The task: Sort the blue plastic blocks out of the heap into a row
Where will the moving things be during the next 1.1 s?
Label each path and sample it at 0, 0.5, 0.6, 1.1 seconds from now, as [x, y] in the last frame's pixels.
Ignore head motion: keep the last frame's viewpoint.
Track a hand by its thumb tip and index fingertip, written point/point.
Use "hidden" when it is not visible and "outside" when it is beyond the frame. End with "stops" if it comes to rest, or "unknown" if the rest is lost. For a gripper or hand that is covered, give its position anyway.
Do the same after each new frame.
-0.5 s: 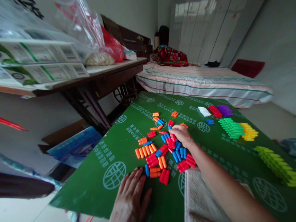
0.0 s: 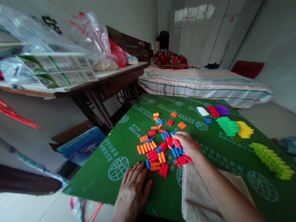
blue plastic block: [173, 133] [161, 153] [162, 154] [202, 135]
left hand: [150, 181]/[147, 169] [166, 169]/[164, 166] [168, 167]/[166, 168] [160, 146]/[157, 151]
right hand: [172, 135]/[176, 141] [160, 157]/[161, 162] [162, 158]/[162, 161] [203, 137]/[202, 137]

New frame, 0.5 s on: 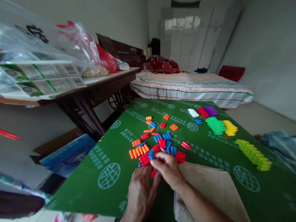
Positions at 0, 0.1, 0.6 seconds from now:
blue plastic block: [152, 157] [153, 158] [193, 136]
left hand: [158, 172]/[155, 170] [159, 170]/[158, 171] [152, 150]/[149, 155]
right hand: [151, 161]/[153, 165] [153, 161]/[154, 165] [194, 138]/[193, 138]

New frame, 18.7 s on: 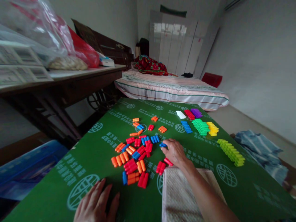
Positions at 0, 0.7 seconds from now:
blue plastic block: [163, 146] [178, 149]
right hand: [163, 148]/[163, 146] [179, 144]/[179, 149]

